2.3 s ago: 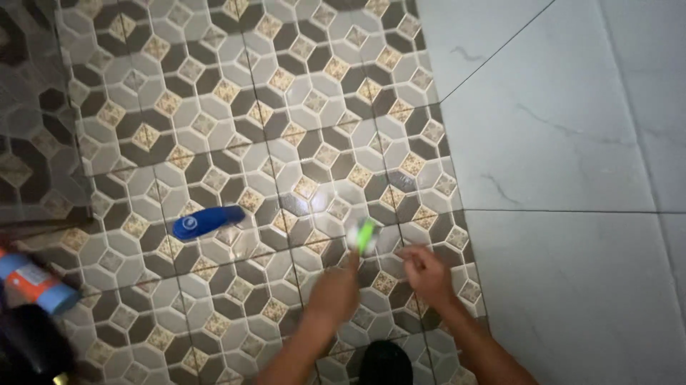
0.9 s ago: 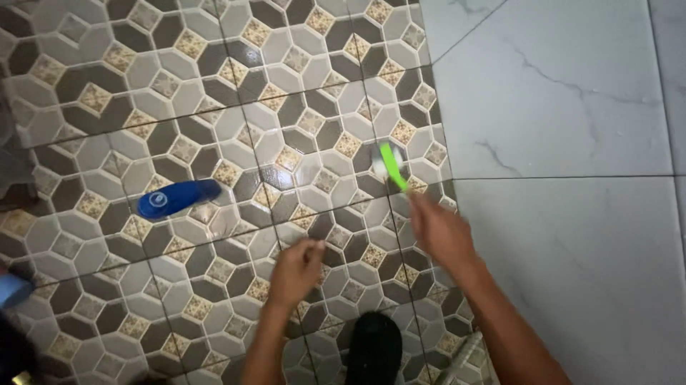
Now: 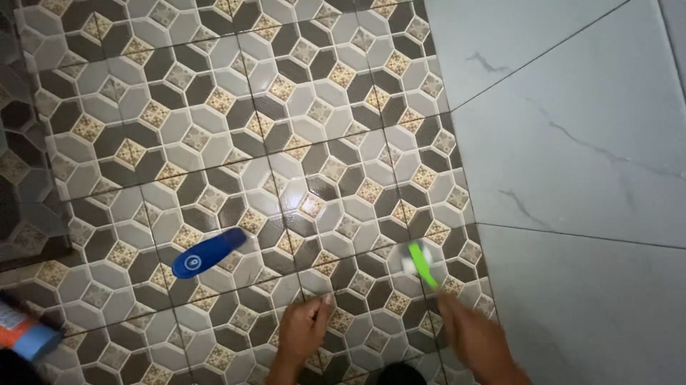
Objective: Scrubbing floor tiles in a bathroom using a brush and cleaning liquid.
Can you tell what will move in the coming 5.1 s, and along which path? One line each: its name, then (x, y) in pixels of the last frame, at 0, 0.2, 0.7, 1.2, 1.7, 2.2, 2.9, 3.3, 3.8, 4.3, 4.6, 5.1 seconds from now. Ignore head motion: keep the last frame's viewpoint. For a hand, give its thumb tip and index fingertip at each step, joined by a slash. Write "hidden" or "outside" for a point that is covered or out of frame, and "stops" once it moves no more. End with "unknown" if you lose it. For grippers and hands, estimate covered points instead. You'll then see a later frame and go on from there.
green scrub brush with white bristles: (422, 268) (392, 148) (409, 256) (399, 226) (367, 125) (399, 226) (407, 247) (381, 146) (368, 155) (352, 283) (392, 128) (352, 201)
left hand: (328, 304)/(320, 323) (332, 303)/(328, 319) (319, 302)/(313, 325) (323, 313)/(320, 325) (322, 307)/(310, 328) (324, 309)/(312, 327) (326, 309)/(314, 328) (323, 307)/(314, 330) (330, 311)/(317, 331) (332, 317)/(314, 335) (331, 318)/(314, 333) (307, 329)/(309, 329)
right hand: (446, 319)/(441, 286) (408, 189)/(407, 173) (429, 297)/(428, 273) (419, 275)/(413, 250) (382, 165)/(380, 151) (420, 257)/(409, 252) (434, 271)/(423, 259) (402, 172)/(394, 172) (386, 186)/(391, 199) (388, 314)/(370, 285) (403, 163)/(409, 171) (378, 245)/(380, 236)

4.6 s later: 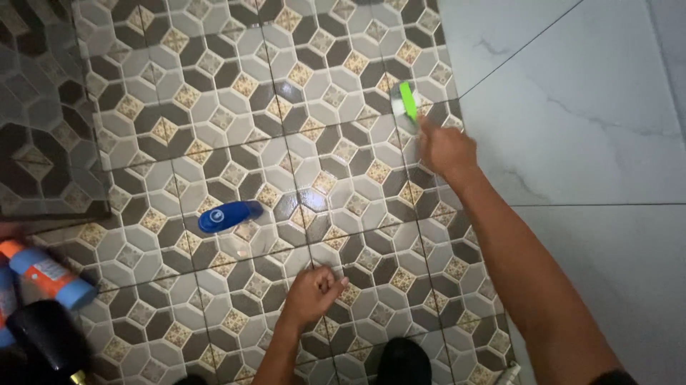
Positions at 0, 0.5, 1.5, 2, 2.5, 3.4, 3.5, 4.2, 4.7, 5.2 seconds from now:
green scrub brush with white bristles: (409, 105) (370, 177) (352, 222) (453, 221) (377, 222) (346, 159) (262, 186) (224, 150) (342, 134) (437, 133)
dark blue cleaner squeeze bottle: (228, 216) (228, 216) (186, 248) (198, 255) (183, 220) (169, 235) (164, 241) (169, 248) (173, 243) (173, 241)
left hand: (345, 282)/(329, 295) (322, 291)/(323, 290) (207, 256)/(192, 230) (208, 272)/(190, 249) (184, 236)/(166, 222) (182, 245)/(163, 220) (183, 246)/(164, 224) (188, 253)/(173, 232) (189, 249)/(177, 226) (190, 247)/(178, 225)
right hand: (419, 137)/(425, 147) (394, 219)/(396, 211) (392, 257)/(393, 249) (451, 255)/(456, 254) (377, 270)/(376, 262) (354, 196)/(362, 200) (283, 218)/(287, 217) (246, 185)/(248, 183) (343, 175)/(345, 174) (430, 157)/(439, 159)

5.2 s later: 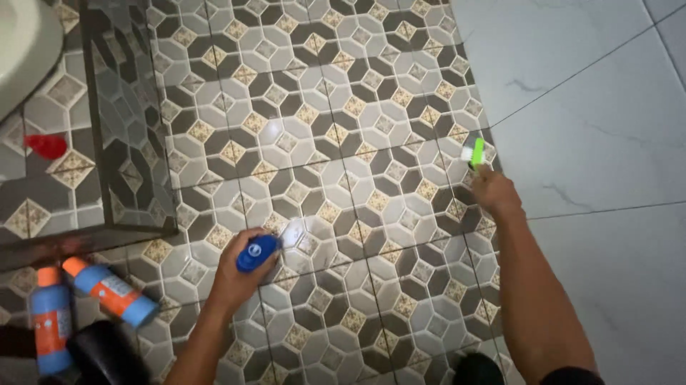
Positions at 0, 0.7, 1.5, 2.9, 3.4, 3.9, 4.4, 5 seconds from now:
green scrub brush with white bristles: (477, 155) (466, 173) (475, 164) (348, 164) (367, 253) (351, 221) (252, 179) (242, 169)
dark blue cleaner squeeze bottle: (256, 252) (257, 257) (260, 250) (252, 225) (269, 242) (250, 236) (163, 263) (174, 262)
left hand: (280, 256)/(268, 235) (282, 262)/(271, 239) (281, 257)/(271, 234) (263, 251)/(253, 230) (262, 256)/(257, 249) (258, 257)/(250, 231) (191, 270)/(168, 247) (191, 271)/(183, 250)
right hand: (472, 177)/(478, 179) (456, 209)/(462, 200) (472, 191)/(471, 181) (356, 196)/(355, 186) (379, 288)/(377, 265) (355, 252)/(356, 239) (268, 214)/(273, 206) (257, 207)/(260, 191)

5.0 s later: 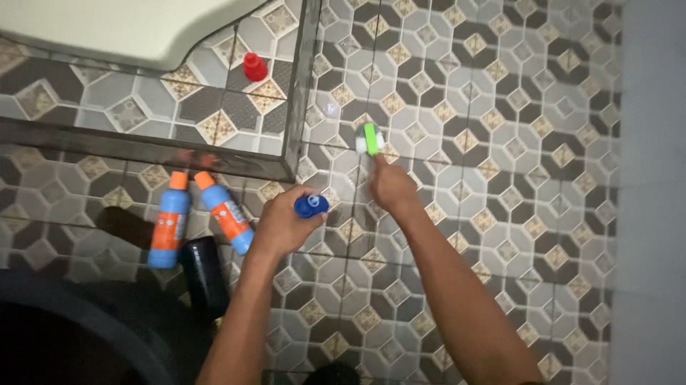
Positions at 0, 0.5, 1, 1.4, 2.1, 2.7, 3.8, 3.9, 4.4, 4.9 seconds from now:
green scrub brush with white bristles: (372, 142) (362, 178) (349, 240) (357, 178) (361, 226) (379, 189) (387, 152) (390, 141) (408, 168) (399, 254)
dark blue cleaner squeeze bottle: (310, 206) (312, 208) (313, 209) (315, 205) (319, 212) (317, 210) (324, 209) (323, 206) (325, 210) (328, 214)
left hand: (324, 220)/(319, 198) (321, 221)/(320, 197) (317, 220)/(319, 198) (323, 221)/(322, 199) (324, 226)/(324, 204) (326, 224)/(325, 201) (332, 224)/(329, 202) (331, 224)/(328, 201) (333, 225)/(330, 203) (337, 231)/(336, 207)
right hand: (374, 181)/(378, 168) (360, 216)/(364, 206) (355, 282)/(351, 255) (367, 217)/(365, 208) (363, 256)/(365, 251) (386, 218)/(382, 208) (384, 184)/(387, 179) (386, 179)/(388, 169) (402, 215)/(405, 206) (401, 291)/(403, 263)

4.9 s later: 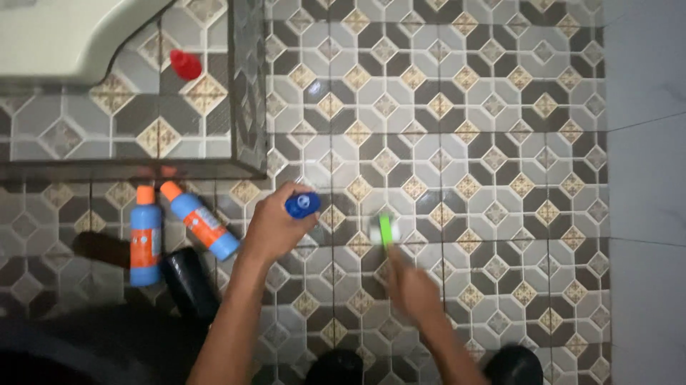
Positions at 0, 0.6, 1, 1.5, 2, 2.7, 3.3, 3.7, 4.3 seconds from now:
green scrub brush with white bristles: (386, 233) (396, 243) (393, 141) (420, 122) (435, 227) (443, 193) (444, 220) (441, 168) (447, 135)
dark blue cleaner squeeze bottle: (302, 205) (311, 208) (312, 207) (312, 209) (312, 209) (320, 207) (318, 213) stops
left hand: (313, 221)/(310, 196) (323, 221)/(319, 198) (329, 223)/(322, 199) (327, 226)/(321, 201) (329, 222)/(322, 197) (333, 222)/(327, 196) (331, 229)/(326, 200) (333, 228)/(324, 201) (328, 233)/(325, 205)
right hand: (392, 270)/(391, 241) (393, 268)/(399, 259) (396, 177)/(396, 178) (421, 161)/(420, 151) (440, 257)/(438, 243) (443, 231)/(444, 223) (443, 250)/(442, 230) (444, 200)/(443, 184) (450, 163)/(447, 160)

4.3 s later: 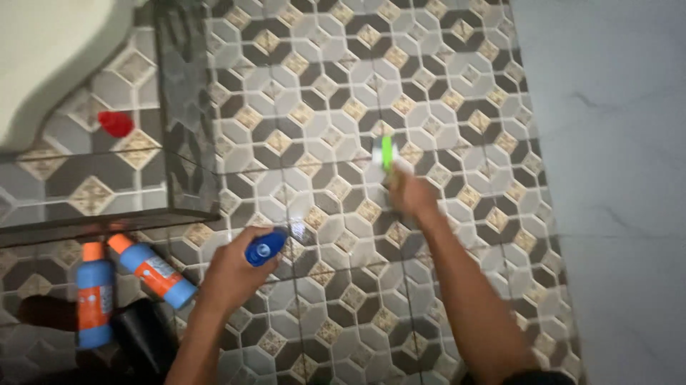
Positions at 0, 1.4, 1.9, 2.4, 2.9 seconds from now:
green scrub brush with white bristles: (387, 155) (319, 164) (467, 162) (385, 162) (278, 204)
dark blue cleaner squeeze bottle: (265, 248) (235, 259) (237, 257) (238, 258) (241, 264)
left hand: (275, 265)/(271, 238) (242, 273)/(242, 244) (244, 274)/(243, 245) (238, 277)/(243, 244) (240, 283)/(245, 250)
right hand: (392, 181)/(392, 178) (325, 201)/(326, 191) (452, 183)/(454, 183) (382, 201)/(383, 197) (298, 224)/(298, 217)

